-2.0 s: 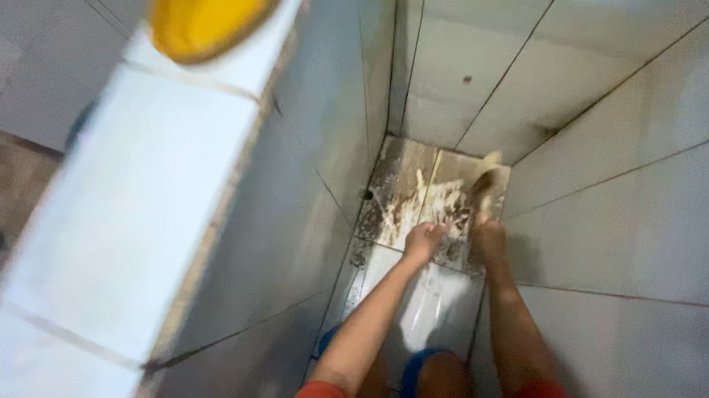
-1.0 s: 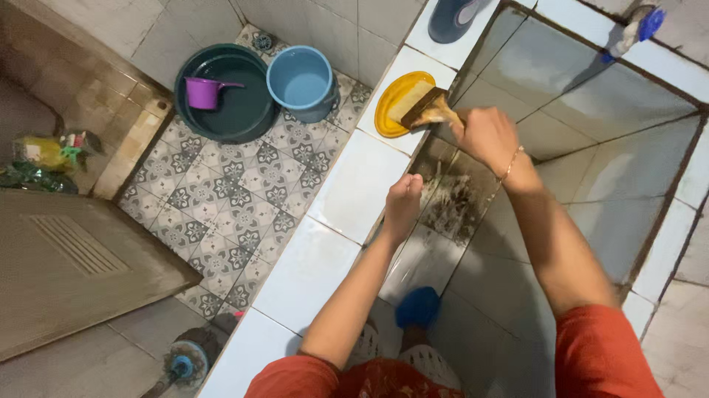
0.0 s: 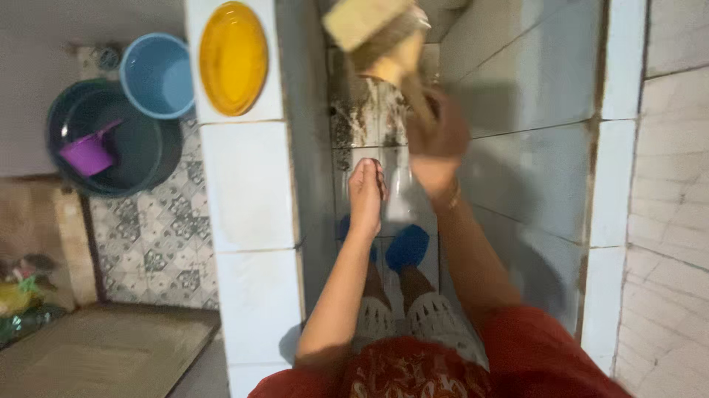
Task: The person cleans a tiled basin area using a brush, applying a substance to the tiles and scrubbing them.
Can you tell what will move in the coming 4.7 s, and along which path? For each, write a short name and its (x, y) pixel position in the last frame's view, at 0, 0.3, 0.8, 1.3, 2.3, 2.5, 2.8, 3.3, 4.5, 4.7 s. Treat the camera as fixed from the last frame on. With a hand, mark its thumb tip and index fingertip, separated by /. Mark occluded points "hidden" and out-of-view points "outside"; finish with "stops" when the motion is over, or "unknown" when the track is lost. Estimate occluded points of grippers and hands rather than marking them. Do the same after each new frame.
wide wooden paintbrush: (388, 46) (504, 138) (538, 141) (533, 131) (491, 180) (496, 180) (479, 199) (487, 207) (534, 169) (484, 180)
left hand: (370, 160)/(382, 174) (445, 172)/(449, 187) (468, 161)/(467, 177) (465, 151)/(463, 163) (460, 177)/(461, 185) (464, 187)/(463, 190) (465, 193)/(464, 197) (466, 197)/(466, 198) (461, 190)/(464, 191) (454, 185)/(456, 187)
right hand: (409, 116)/(423, 96) (490, 168)/(499, 157) (493, 165)/(487, 169) (497, 157)/(488, 164) (476, 190)/(470, 195) (478, 195)/(474, 201) (473, 204)/(467, 205) (474, 213)/(472, 216) (503, 187)/(499, 186) (476, 182)/(471, 187)

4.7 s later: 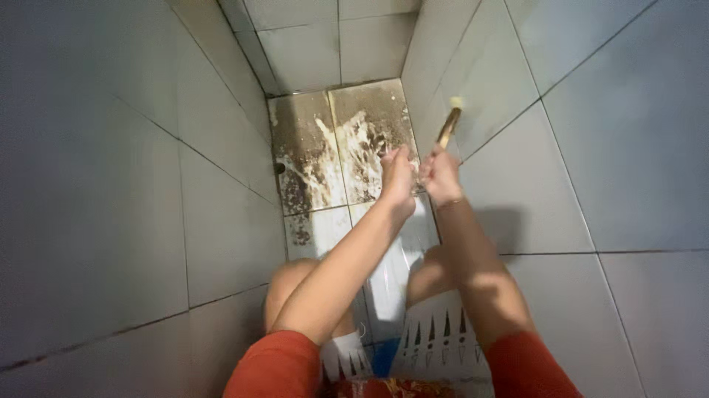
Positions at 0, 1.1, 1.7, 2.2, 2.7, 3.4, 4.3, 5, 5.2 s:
wide wooden paintbrush: (449, 126) (424, 135) (428, 117) (444, 155) (466, 138) (467, 156) (491, 144) (501, 132) (527, 115)
left hand: (404, 146)/(411, 151) (378, 118)/(381, 137) (382, 127)/(388, 145) (394, 139)/(402, 149) (419, 150)/(422, 166) (448, 183)/(455, 190) (457, 163)/(456, 157) (433, 154)/(438, 154) (436, 152)/(442, 152)
right hand: (438, 135)/(434, 144) (413, 143)/(412, 145) (429, 117)/(420, 127) (438, 168)/(434, 173) (447, 179)/(441, 185) (450, 184)/(437, 183) (468, 176)/(462, 185) (487, 165)/(483, 173) (494, 168)/(487, 170)

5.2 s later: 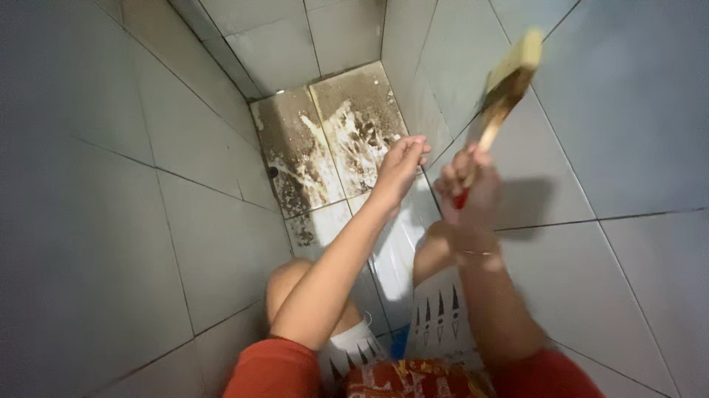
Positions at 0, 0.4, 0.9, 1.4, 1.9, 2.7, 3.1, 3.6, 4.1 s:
wide wooden paintbrush: (506, 93) (529, 72) (506, 96) (511, 96) (471, 111) (453, 116) (486, 82) (483, 94) (475, 145)
left hand: (418, 143)/(425, 141) (421, 142)/(427, 142) (419, 144)/(425, 143) (425, 142)/(429, 141) (426, 143)/(431, 142) (413, 135)/(417, 137) stops
right hand: (478, 154)/(472, 157) (494, 142)/(490, 153) (484, 157)/(483, 173) (491, 161)/(485, 169) (457, 151)/(455, 165) (438, 148)/(434, 157) (462, 137)/(452, 144) (466, 148)/(454, 158) (453, 183)/(445, 192)

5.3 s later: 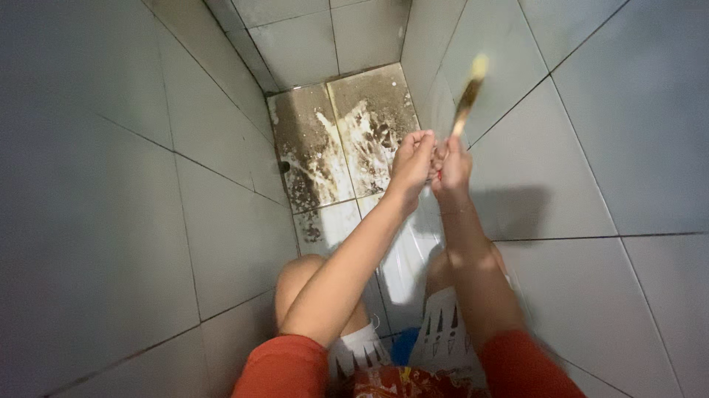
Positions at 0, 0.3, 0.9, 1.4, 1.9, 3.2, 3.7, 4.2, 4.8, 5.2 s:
wide wooden paintbrush: (468, 99) (487, 62) (540, 38) (533, 32) (566, 46) (505, 121) (495, 100) (504, 65) outside (515, 66)
right hand: (457, 132)/(447, 142) (471, 105)/(469, 121) (495, 109)/(488, 116) (496, 93)/(490, 102) (533, 125)/(517, 125) (509, 144)/(494, 148) (492, 117)/(482, 127) (500, 92)/(488, 101) (531, 82)/(519, 90) (510, 99)/(501, 106)

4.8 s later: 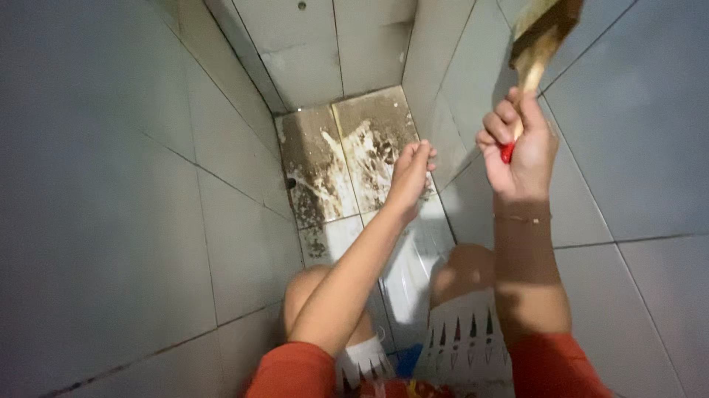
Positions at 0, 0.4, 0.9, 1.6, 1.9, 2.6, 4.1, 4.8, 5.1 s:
wide wooden paintbrush: (542, 35) (498, 92) (474, 96) (534, 15) (467, 90) (510, 1) (483, 7) (448, 81) (482, 29)
left hand: (423, 145)/(430, 151) (422, 144)/(428, 147) (422, 143)/(429, 149) (424, 141)/(431, 146) (419, 141)/(426, 148) (411, 136)/(418, 138) (389, 126)/(399, 131) stops
right hand: (513, 106)/(502, 113) (496, 121)/(488, 127) (481, 107)/(475, 120) (519, 71)/(504, 78) (464, 98)/(461, 108) (488, 45)/(481, 61) (477, 41)/(467, 55) (439, 95)/(434, 107) (459, 95)/(472, 84)

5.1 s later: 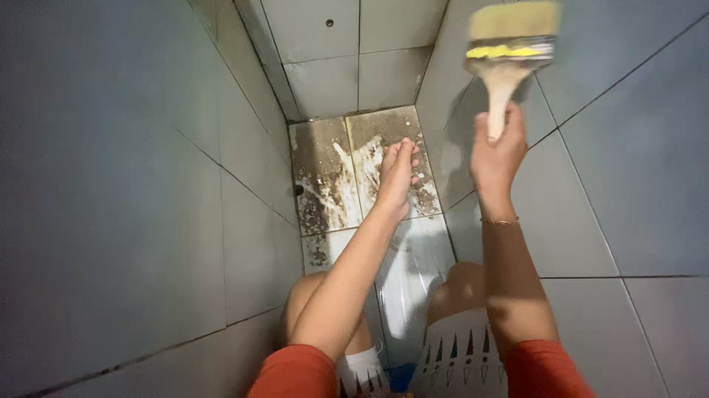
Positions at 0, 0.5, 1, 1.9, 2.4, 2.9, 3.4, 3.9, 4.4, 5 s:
wide wooden paintbrush: (508, 57) (513, 43) (522, 40) (506, 54) (492, 72) (506, 65) (540, 38) (515, 45) (494, 89) (506, 73)
right hand: (480, 118)/(494, 108) (497, 93)/(489, 100) (497, 82)/(495, 88) (497, 79)/(495, 81) (486, 89)/(488, 90) (497, 93)/(494, 95) (523, 79)/(522, 85) (506, 74)/(503, 81) (491, 101)/(487, 107) (497, 103)/(495, 108)

